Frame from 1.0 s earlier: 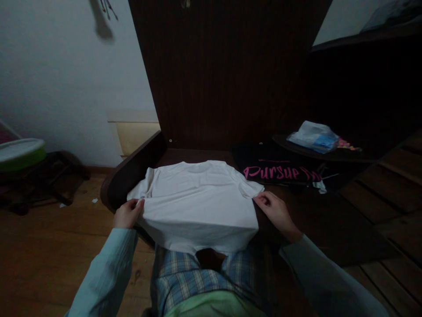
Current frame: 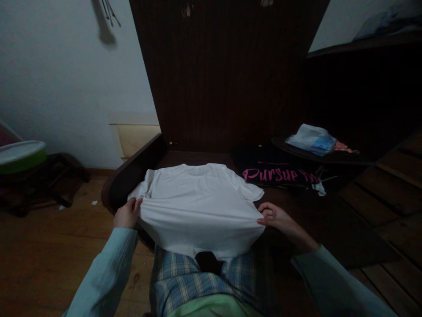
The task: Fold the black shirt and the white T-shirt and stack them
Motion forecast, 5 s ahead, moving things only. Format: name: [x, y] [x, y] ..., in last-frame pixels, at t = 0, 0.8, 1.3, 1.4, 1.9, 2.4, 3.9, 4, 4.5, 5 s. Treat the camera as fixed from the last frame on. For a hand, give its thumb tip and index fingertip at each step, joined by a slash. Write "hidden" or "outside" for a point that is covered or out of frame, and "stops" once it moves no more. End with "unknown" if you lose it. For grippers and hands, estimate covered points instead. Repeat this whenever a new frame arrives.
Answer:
left hand: [140, 201]/[138, 206] [141, 203]/[138, 209] [166, 199]/[166, 194] [177, 198]/[176, 190] [166, 194]/[164, 189] [154, 197]/[151, 188] [166, 208]/[171, 207] [164, 206]/[169, 204] [157, 201]/[159, 200] [155, 200]/[160, 199]
right hand: [257, 221]/[259, 213] [261, 220]/[268, 215] [243, 206]/[242, 198] [227, 204]/[224, 192] [194, 190]/[194, 180] [201, 188]/[201, 179] stops

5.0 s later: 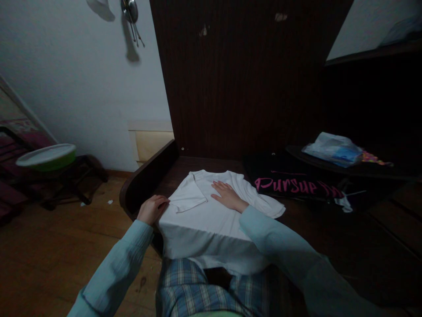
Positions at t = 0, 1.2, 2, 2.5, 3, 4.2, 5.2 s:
white T-shirt: [211, 218] [210, 216] [211, 216] [207, 215] [207, 214] [201, 215] [200, 215]
left hand: [167, 204]/[171, 203] [185, 172]/[184, 175] [191, 185]/[186, 178] [179, 185]/[174, 178] [188, 174]/[184, 176] [208, 188]/[213, 181] [209, 179]/[210, 182]

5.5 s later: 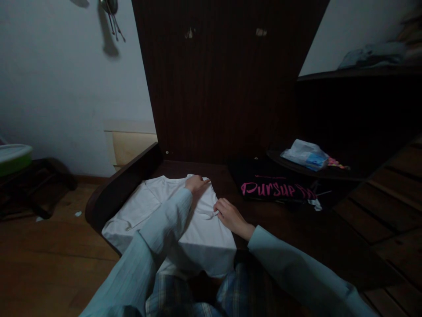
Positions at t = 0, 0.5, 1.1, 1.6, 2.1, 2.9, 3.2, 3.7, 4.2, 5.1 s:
white T-shirt: [185, 224] [186, 224] [188, 225] [193, 225] [191, 225] [194, 224] stops
left hand: [209, 181]/[203, 186] [203, 180]/[205, 177] [209, 187]/[212, 186] [166, 185]/[166, 181] [168, 195]/[162, 187] [167, 186]/[164, 186] stops
right hand: [221, 212]/[215, 214] [219, 215]/[213, 216] [213, 212]/[207, 204] [218, 199]/[218, 201] [204, 200]/[209, 189] [217, 191]/[220, 197] [220, 200]/[223, 201] [227, 211]/[223, 205] [230, 214]/[223, 208] [213, 220]/[210, 202]

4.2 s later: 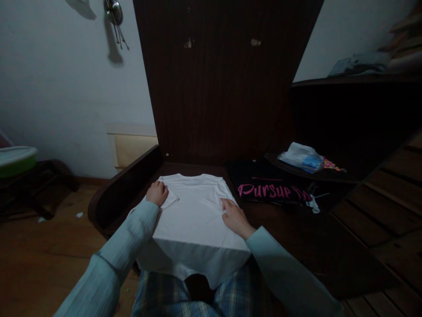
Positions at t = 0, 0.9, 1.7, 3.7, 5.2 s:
left hand: [166, 187]/[163, 188] [166, 188]/[164, 188] [177, 194]/[165, 189] [155, 196]/[145, 194] [179, 205]/[176, 200]
right hand: [227, 215]/[220, 209] [210, 221]/[208, 203] [207, 201]/[207, 204] [201, 201]/[199, 192] [185, 189]/[182, 184]

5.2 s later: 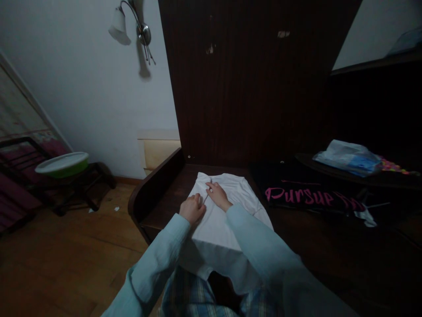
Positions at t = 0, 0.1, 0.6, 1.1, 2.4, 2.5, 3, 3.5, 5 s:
left hand: [203, 205]/[200, 201] [196, 210]/[191, 208] [174, 230]/[171, 233] [190, 237]/[188, 232] [194, 221]/[195, 209] [193, 221]/[194, 209] [209, 208]/[207, 197] [213, 215]/[209, 210] [196, 177]/[197, 177]
right hand: [207, 190]/[205, 185] [207, 190]/[204, 187] [204, 192]/[202, 188] [205, 187]/[203, 181] [209, 185]/[209, 178] [209, 185]/[209, 177] [211, 185]/[210, 180] [209, 190]/[205, 182] [206, 202]/[203, 201]

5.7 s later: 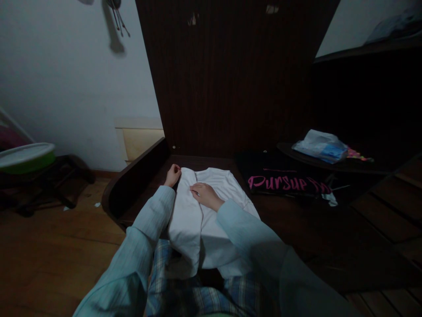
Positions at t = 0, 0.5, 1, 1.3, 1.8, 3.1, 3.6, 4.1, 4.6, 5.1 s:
left hand: [179, 171]/[181, 169] [183, 172]/[185, 169] [184, 173]/[185, 169] [180, 177]/[184, 171] [189, 189]/[187, 180] [192, 193]/[194, 183] [190, 200]/[192, 189] unknown
right hand: [192, 192]/[188, 192] [192, 192]/[188, 192] [192, 192]/[188, 192] [192, 192]/[188, 192] [193, 190]/[189, 188] [189, 201]/[193, 186] [190, 207]/[190, 191] [187, 214]/[187, 197] [211, 182]/[209, 179] [229, 178]/[231, 175]

